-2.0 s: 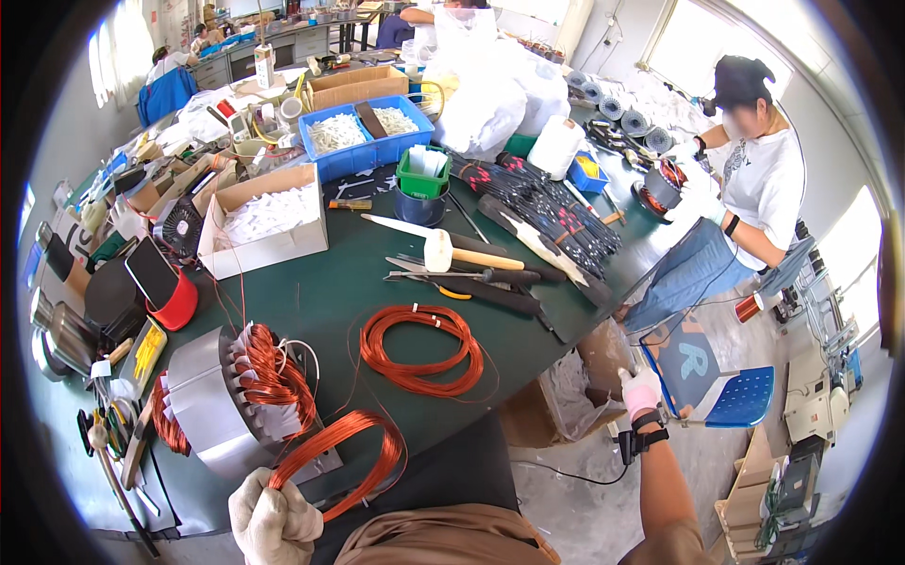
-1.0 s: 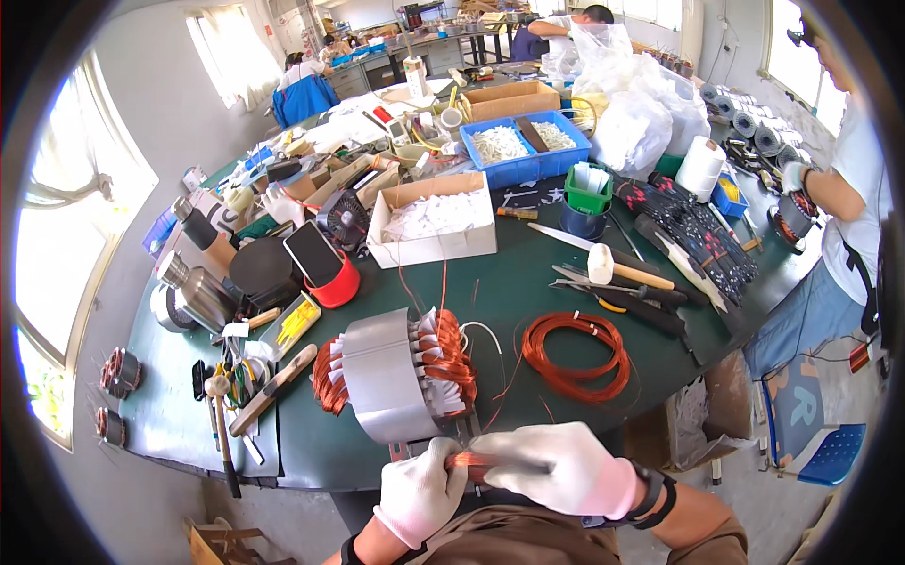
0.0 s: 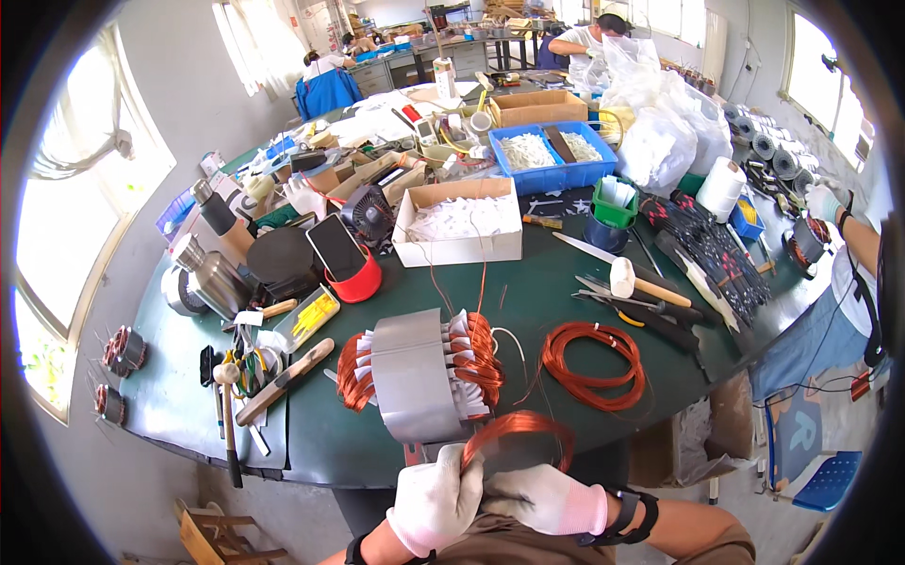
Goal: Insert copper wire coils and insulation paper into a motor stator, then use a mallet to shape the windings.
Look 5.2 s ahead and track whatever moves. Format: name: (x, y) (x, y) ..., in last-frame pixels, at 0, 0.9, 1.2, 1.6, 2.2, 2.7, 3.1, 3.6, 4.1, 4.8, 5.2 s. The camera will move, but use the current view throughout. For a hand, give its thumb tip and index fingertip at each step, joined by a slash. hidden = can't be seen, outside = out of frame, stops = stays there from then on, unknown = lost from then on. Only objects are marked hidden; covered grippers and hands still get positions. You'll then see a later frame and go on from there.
copper wire coil: (518, 441) (503, 407) (484, 395) hidden hidden hidden hidden hidden hidden hidden hidden
steel motor stator with copper windings: (417, 373) (405, 380) (418, 373) (406, 381) (411, 377) (410, 383) (408, 375) (413, 378) (427, 374) (509, 354) (513, 351)
left hand: (474, 463)/(469, 450) (353, 435)/(365, 438) (351, 439)/(363, 448) (381, 459)/(379, 461) (400, 458)/(384, 438) (391, 482)/(406, 431) (412, 460)/(378, 410) (368, 407)/(371, 375) (385, 392)/(386, 369) (413, 384)/(404, 364) (406, 383)/(408, 371)
right hand: (489, 511)/(486, 502) (518, 450)/(520, 379) (500, 424)/(497, 371) (479, 417)/(503, 357) (476, 416)/(493, 367) (462, 422)/(445, 369) (480, 413)/(471, 350) (491, 362)/(499, 354) (487, 389)/(504, 372) (540, 372)/(535, 332) (549, 362)/(542, 330)

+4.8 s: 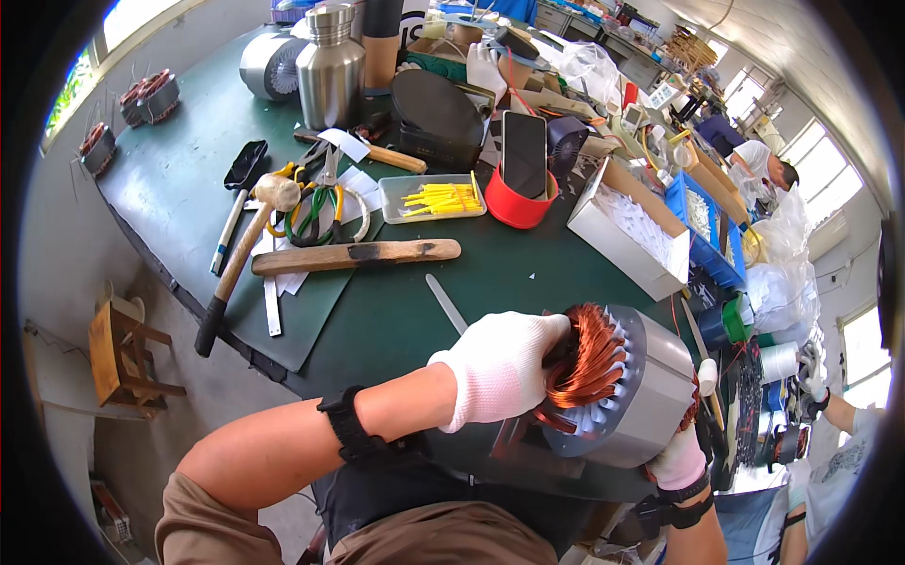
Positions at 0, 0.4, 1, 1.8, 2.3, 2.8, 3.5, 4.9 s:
steel motor stator with copper windings: (622, 384) (623, 384) (622, 382) (623, 385) (621, 388) (606, 395) (593, 385) (608, 390)
long black-handled blade tool: hidden hidden hidden hidden hidden hidden (701, 410) (688, 445)
left hand: (560, 373)/(556, 342) (554, 367)/(556, 352) (559, 372)/(560, 361) (554, 375)/(566, 363) (560, 379)/(562, 353) (554, 365)/(567, 348) (543, 363)/(557, 345) (533, 386)/(557, 356)
right hand: (638, 417)/(649, 378) (647, 413)/(651, 379) (647, 402)/(642, 374) (651, 414)/(653, 384) (680, 404)/(675, 379) (646, 412)/(649, 396) (700, 447)/(706, 433) (686, 467)/(696, 435)

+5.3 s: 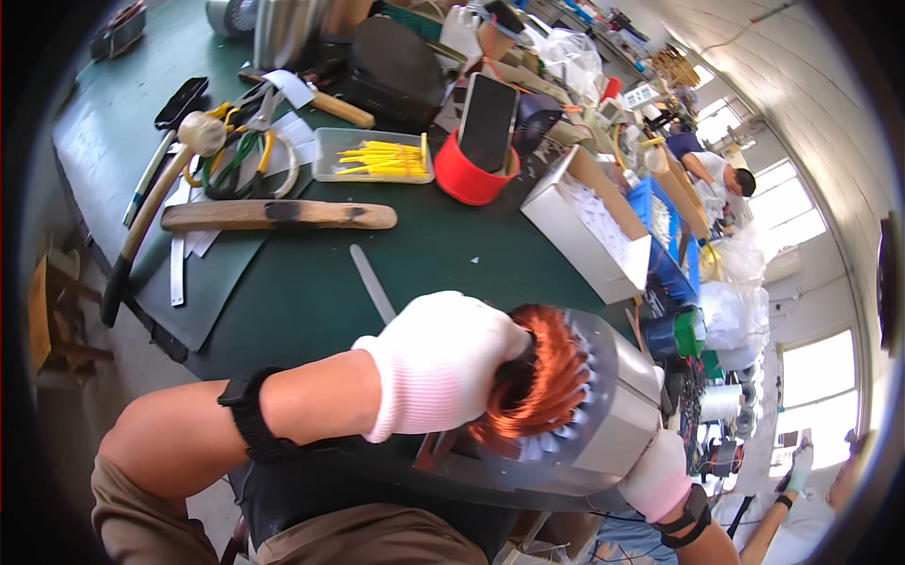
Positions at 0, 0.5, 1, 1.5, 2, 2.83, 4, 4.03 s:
steel motor stator with copper windings: (573, 398) (573, 397) (577, 394) (577, 395) (571, 399) (576, 402) (503, 380) (499, 378)
left hand: (482, 382)/(481, 368) (479, 392)/(487, 379) (477, 385)/(490, 377) (482, 386)/(489, 374) (492, 373)/(500, 330) (495, 373)/(508, 332) (504, 332)/(498, 337) (501, 335)/(496, 341)
right hand: (602, 449)/(607, 431) (622, 459)/(615, 440) (631, 469)/(626, 450) (625, 467)/(617, 447) (604, 464)/(603, 442) (626, 470)/(624, 448) (608, 445)/(625, 423) (599, 436)/(619, 412)

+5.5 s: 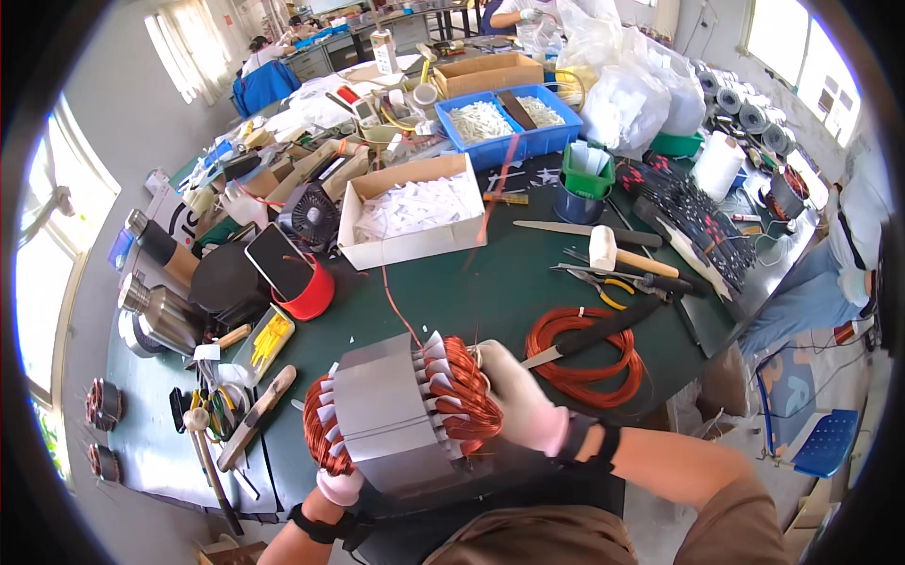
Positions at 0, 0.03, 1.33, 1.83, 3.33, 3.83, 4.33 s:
left hand: (329, 397)/(334, 386) (310, 412)/(312, 402) (441, 484)/(410, 459) (438, 487)/(399, 467) (420, 488)/(394, 465) (420, 507)/(377, 471) (441, 488)/(392, 468)
right hand: (468, 368)/(458, 363) (475, 368)/(467, 355) (501, 465)/(494, 435) (477, 476)/(474, 440) (477, 461)/(473, 444) (604, 326)/(605, 293) (598, 174)/(603, 160)

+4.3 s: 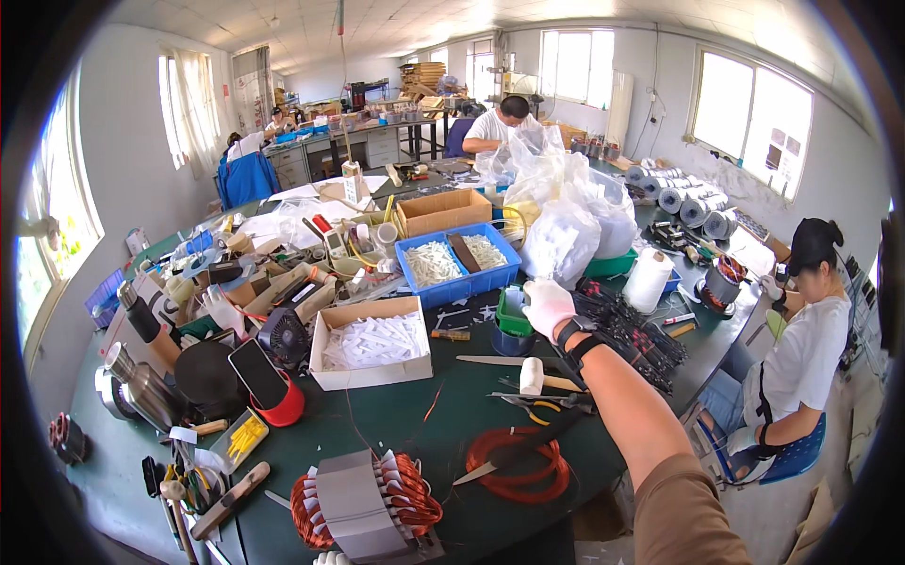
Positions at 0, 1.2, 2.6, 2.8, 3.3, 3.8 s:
white insulation paper strip: hidden (511, 360) outside outside outside (342, 515)
left hand: outside/(351, 555) (574, 544)/(567, 528) outside outside outside (289, 548)/(286, 530)
right hand: (525, 309)/(530, 295) (567, 384)/(562, 381) (478, 562)/(475, 552) outside/(449, 555) outside outside

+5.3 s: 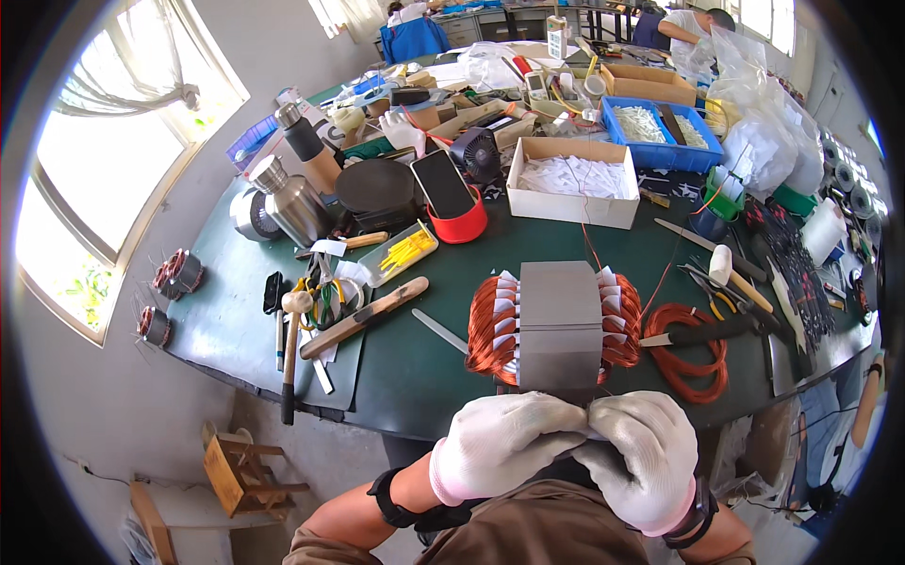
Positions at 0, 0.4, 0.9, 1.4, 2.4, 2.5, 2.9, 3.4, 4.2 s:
steel motor stator with copper windings: (557, 325) (557, 325) (559, 324) (555, 327) (557, 330) (552, 328) (539, 326) stops
white insulation paper strip: (583, 432) (558, 464) hidden hidden hidden hidden hidden hidden hidden
left hand: (571, 444)/(578, 422) (547, 468)/(552, 453) (468, 390)/(470, 355) (487, 395)/(472, 349) (497, 388)/(503, 359) (484, 386)/(497, 361) (453, 368)/(458, 351) (451, 364)/(458, 351) (467, 364)/(474, 344)
right hand: (579, 452)/(598, 417) (561, 482)/(568, 450) (604, 384)/(597, 371) (592, 381)/(582, 376) (598, 380)/(594, 359) (597, 378)/(592, 362) (581, 377)/(575, 361) (574, 376)/(566, 358) (574, 379)/(566, 358)

